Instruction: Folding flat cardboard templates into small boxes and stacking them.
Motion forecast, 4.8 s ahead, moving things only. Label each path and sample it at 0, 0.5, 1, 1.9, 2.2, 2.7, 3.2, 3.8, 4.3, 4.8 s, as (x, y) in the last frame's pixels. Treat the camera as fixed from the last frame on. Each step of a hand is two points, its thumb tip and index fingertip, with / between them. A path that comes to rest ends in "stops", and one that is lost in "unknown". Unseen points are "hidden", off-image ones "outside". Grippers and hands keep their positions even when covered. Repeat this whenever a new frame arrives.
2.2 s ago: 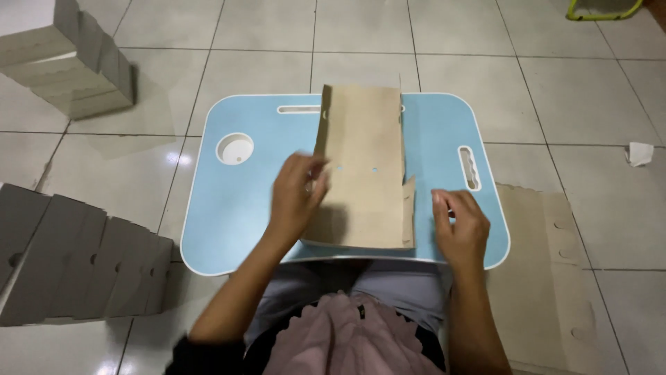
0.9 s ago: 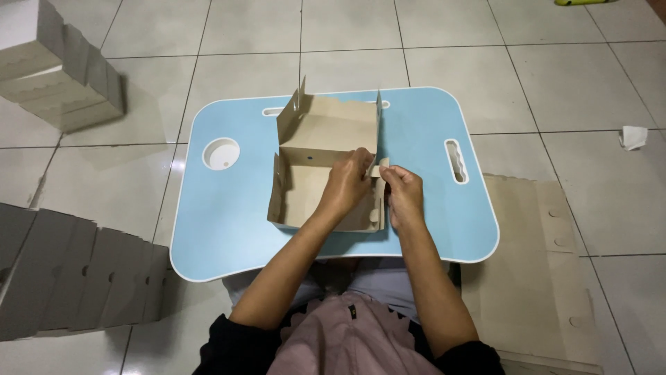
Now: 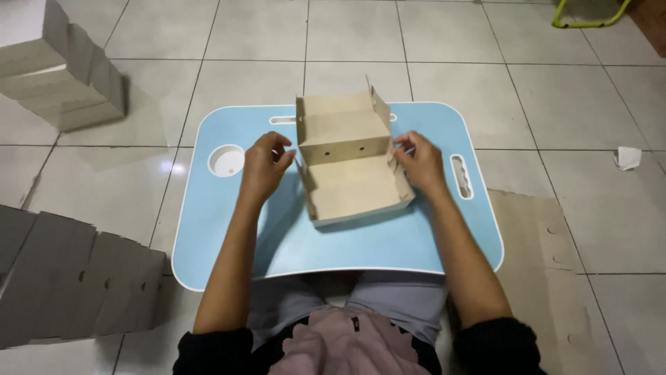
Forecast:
cardboard box with white lid: (349, 156) (349, 148) (354, 147) (354, 146) (352, 144) (353, 143) (354, 144) (353, 144) (343, 147) (339, 149)
left hand: (292, 154)/(288, 145) (307, 154)/(302, 143) (301, 162)/(295, 142) (301, 157)/(293, 142) (302, 155)/(295, 152) (302, 156)/(299, 158) (302, 157)/(299, 160) (306, 162)/(295, 158) (303, 156)/(292, 154) (297, 164)/(289, 145)
right hand: (394, 154)/(395, 143) (309, 170)/(306, 157) (324, 158)/(316, 141) (329, 166)/(320, 147) (329, 167)/(319, 150) (328, 166)/(323, 156) (328, 165)/(325, 158) (318, 171)/(317, 167) (322, 177)/(310, 162) (385, 128)/(384, 113)

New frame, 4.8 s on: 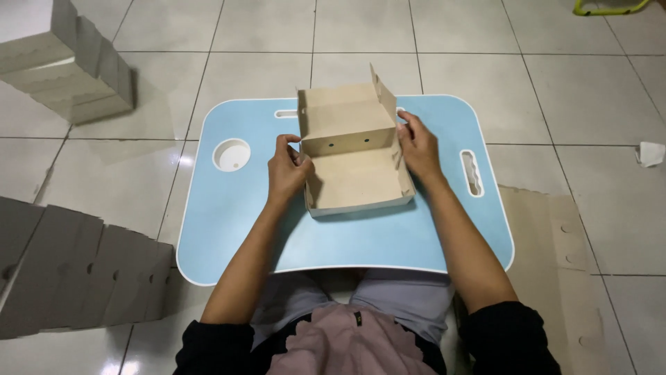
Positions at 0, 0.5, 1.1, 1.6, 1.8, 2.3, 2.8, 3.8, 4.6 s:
cardboard box with white lid: (351, 148) (351, 151) (350, 157) (361, 151) (359, 144) (361, 145) (328, 142) stops
left hand: (307, 163)/(299, 143) (300, 167)/(298, 148) (299, 169)/(300, 153) (303, 174)/(311, 128) (298, 169)/(306, 126) (307, 160)/(315, 128) (367, 175)/(360, 143) (368, 150)/(370, 147) (369, 146)/(371, 148)
right hand: (399, 126)/(398, 111) (389, 151)/(402, 118) (391, 159)/(396, 131) (404, 126)/(420, 106) (427, 130)/(429, 90) (389, 147)/(438, 89) (366, 155)/(396, 107) (390, 139)/(385, 133) (383, 143)/(391, 142)

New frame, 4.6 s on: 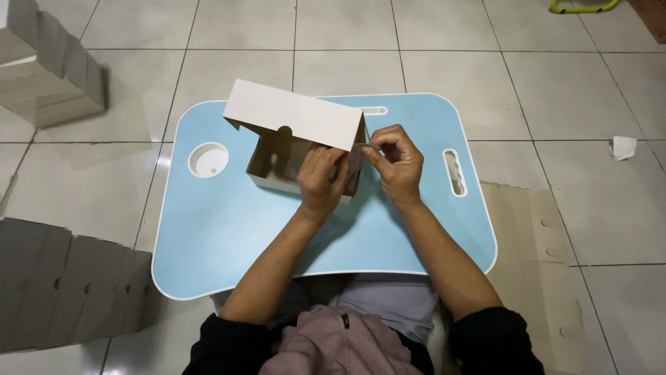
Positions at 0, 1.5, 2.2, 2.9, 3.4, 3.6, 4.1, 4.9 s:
cardboard box with white lid: (302, 143) (308, 138) (369, 147) (369, 155) (367, 144) (370, 144) (376, 144) (377, 156)
left hand: (347, 149)/(348, 152) (359, 169)/(361, 149) (322, 152)/(300, 104) (354, 166)/(316, 116) (339, 155)/(334, 147) (324, 147)/(323, 143) (326, 144)/(326, 144) (339, 155)/(308, 153)
right hand: (361, 146)/(369, 144) (352, 151)/(367, 144) (430, 118)/(440, 116) (320, 166)/(344, 164) (367, 127)/(372, 135) (345, 148)/(347, 137) (343, 155)/(339, 148) (343, 157)/(343, 148)

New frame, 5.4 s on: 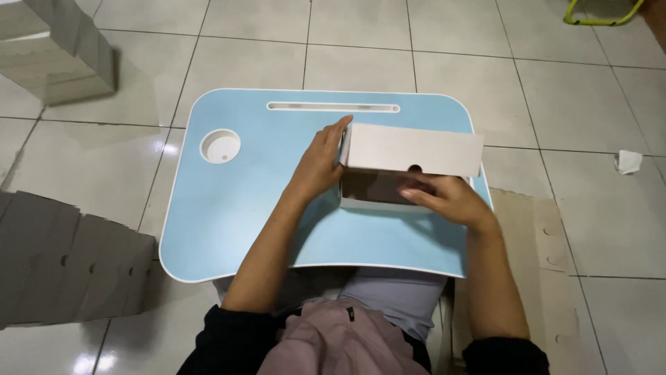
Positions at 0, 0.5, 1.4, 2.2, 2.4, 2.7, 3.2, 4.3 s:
cardboard box with white lid: (406, 167) (388, 162) (365, 155) (359, 159) (359, 159) (358, 160) (276, 179) outside
left hand: (336, 164)/(350, 116) (329, 142)/(333, 113) (313, 124)/(323, 100) (320, 127)/(321, 98) (359, 184)/(363, 149) (330, 199)/(337, 168) (254, 230)/(208, 192) outside
right hand: (405, 196)/(403, 180) (424, 193)/(444, 154) (412, 142)/(414, 121) (433, 133)/(451, 98) (403, 175)/(405, 140) (378, 207)/(382, 166) (321, 216)/(313, 172) outside

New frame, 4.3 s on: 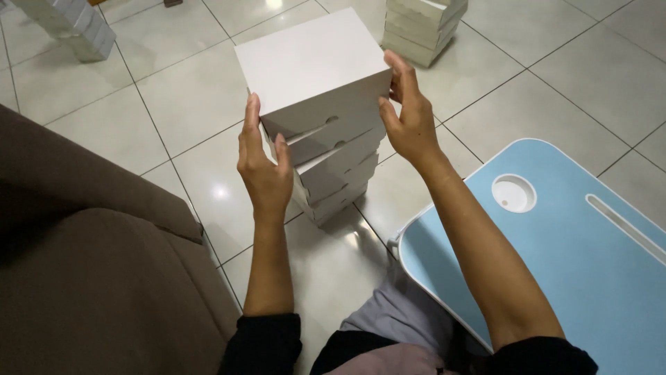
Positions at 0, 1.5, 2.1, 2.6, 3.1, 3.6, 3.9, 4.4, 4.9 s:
left hand: (280, 141)/(252, 99) outside outside outside outside outside (595, 225)/(604, 205) (519, 298)/(558, 284) (493, 346)/(526, 333)
right hand: (384, 103)/(386, 56) outside outside outside outside outside (655, 331)/(658, 305) outside outside

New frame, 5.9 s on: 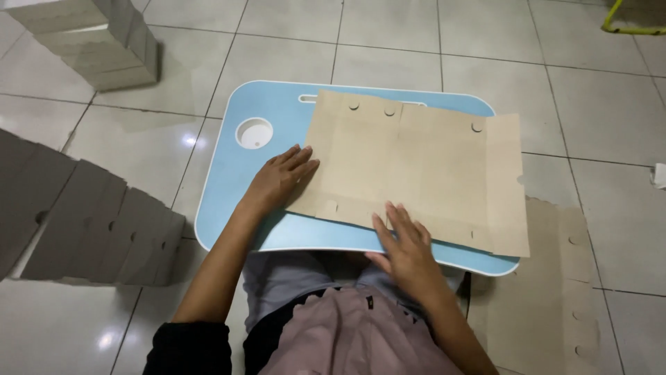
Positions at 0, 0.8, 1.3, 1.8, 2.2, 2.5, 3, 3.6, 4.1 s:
flat brown cardboard template: (411, 172) (414, 162) (378, 170) (375, 165) (375, 162) (378, 157) (373, 166) (371, 163) (367, 167)
left hand: (302, 177)/(315, 163) (319, 221)/(333, 200) (322, 262)/(329, 233) (325, 240)/(324, 232) (341, 226)/(342, 203) (365, 260)/(373, 227) (319, 244)/(334, 226) (297, 187)/(277, 156) (373, 217)/(379, 192)
right hand: (367, 254)/(372, 216) (459, 224)/(447, 216) (407, 281)/(388, 248) (423, 246)/(418, 242) (403, 239)/(404, 216) (359, 274)/(372, 231) (425, 263)/(425, 236) (448, 185)/(467, 162) (424, 170)/(430, 144)

